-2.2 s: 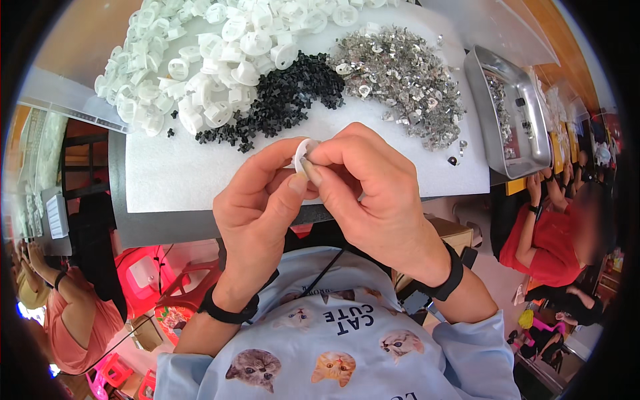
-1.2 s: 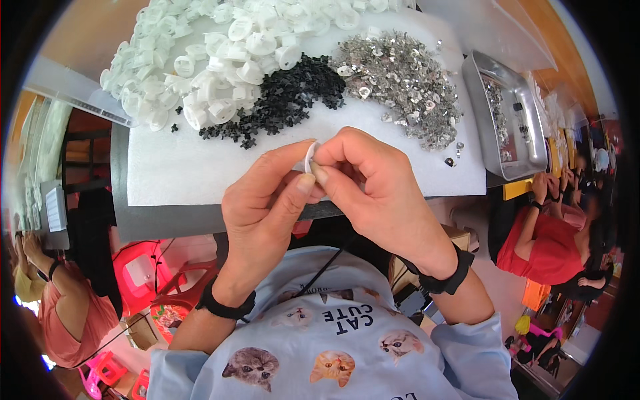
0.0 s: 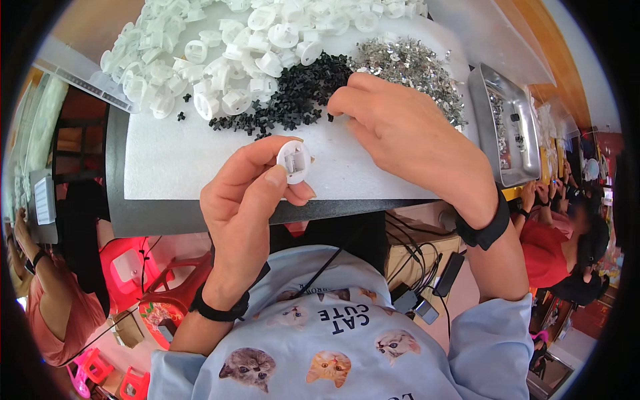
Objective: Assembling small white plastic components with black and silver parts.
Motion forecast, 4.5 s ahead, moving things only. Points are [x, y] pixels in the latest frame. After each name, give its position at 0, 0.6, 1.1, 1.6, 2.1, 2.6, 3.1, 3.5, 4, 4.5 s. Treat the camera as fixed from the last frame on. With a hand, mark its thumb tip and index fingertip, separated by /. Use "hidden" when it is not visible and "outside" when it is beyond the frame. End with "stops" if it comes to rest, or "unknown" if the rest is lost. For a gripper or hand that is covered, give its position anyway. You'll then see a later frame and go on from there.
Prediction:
white round plastic housing: [293, 162] [295, 161] [293, 162] [291, 162] [293, 161] [292, 162] [290, 161] [295, 166] [293, 177] [292, 171]
small black cross-shaped part: hidden hidden [333, 134] [340, 130] [329, 125] [330, 134] [329, 126] [335, 129] [288, 164] [286, 160]
right hand: [361, 120]/[344, 110] [336, 125]/[334, 117] [352, 130]/[363, 131] [359, 124]/[346, 114] [339, 117]/[345, 113] [349, 119]/[352, 118] [344, 130]/[344, 124] [342, 125]/[344, 137] [307, 161]/[315, 165] [307, 153]/[310, 146]

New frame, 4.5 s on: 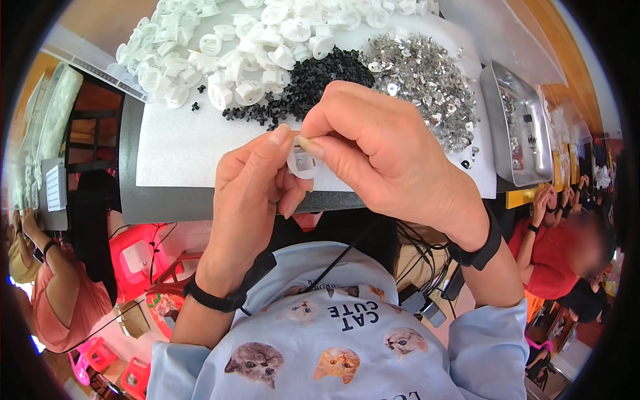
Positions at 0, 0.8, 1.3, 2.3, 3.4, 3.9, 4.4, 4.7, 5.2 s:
white round plastic housing: [304, 160] [305, 166] [317, 148] [336, 154] [334, 160] [354, 164] [522, 14] hidden hidden
small black cross-shaped part: [298, 149] [305, 148] [308, 148] [329, 156] hidden [346, 163] hidden hidden hidden
left hand: [274, 129]/[307, 156] [275, 134]/[319, 146] [291, 140]/[325, 132] [324, 160]/[345, 140] [328, 161]/[344, 150] [326, 158]/[325, 118] [337, 170]/[347, 154] stops
right hand: [319, 142]/[322, 135] [309, 149]/[312, 118] [334, 156]/[353, 171] [346, 156]/[362, 165] [345, 164]/[355, 171] [374, 161]/[386, 172] [522, 9]/[516, 5] [352, 20]/[355, 8] [323, 52]/[339, 49]

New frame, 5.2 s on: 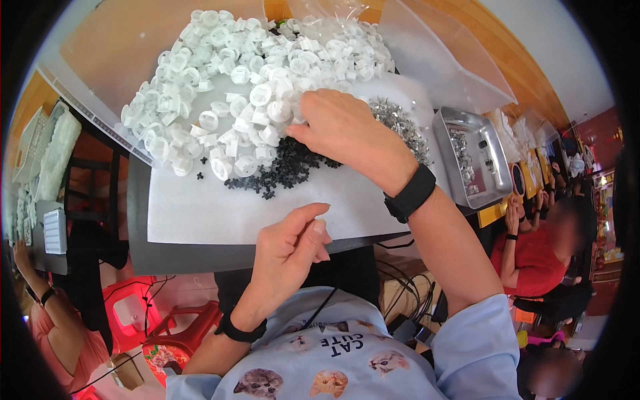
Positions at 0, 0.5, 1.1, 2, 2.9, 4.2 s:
white round plastic housing: [297, 114] [325, 181] [305, 204] [308, 210] [309, 216] [303, 208]
small silver metal contact: hidden hidden hidden hidden [395, 179] [336, 204]
left hand: [321, 223]/[328, 211] [309, 210]/[314, 196] [284, 203]/[304, 191] [291, 210]/[310, 193] [300, 218]/[310, 200] [286, 206]/[305, 186]
right hand: [300, 127]/[312, 122] [328, 187]/[339, 166] [320, 225]/[324, 195] [338, 222]/[336, 201] [398, 185]/[395, 175] [343, 206]/[345, 210]

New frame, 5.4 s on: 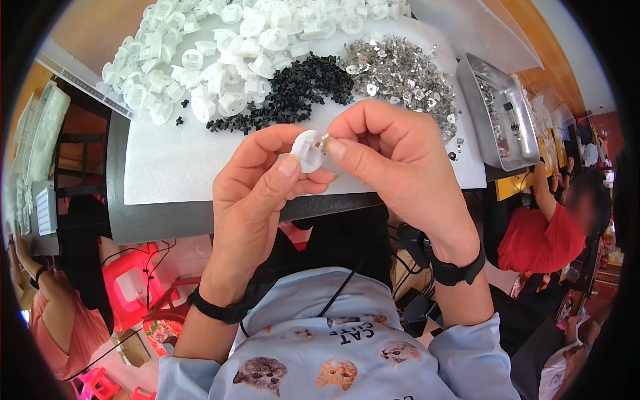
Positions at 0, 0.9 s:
small silver metal contact: [324, 141] [307, 157]
right hand: [334, 143]/[331, 146] [332, 168]/[323, 158]

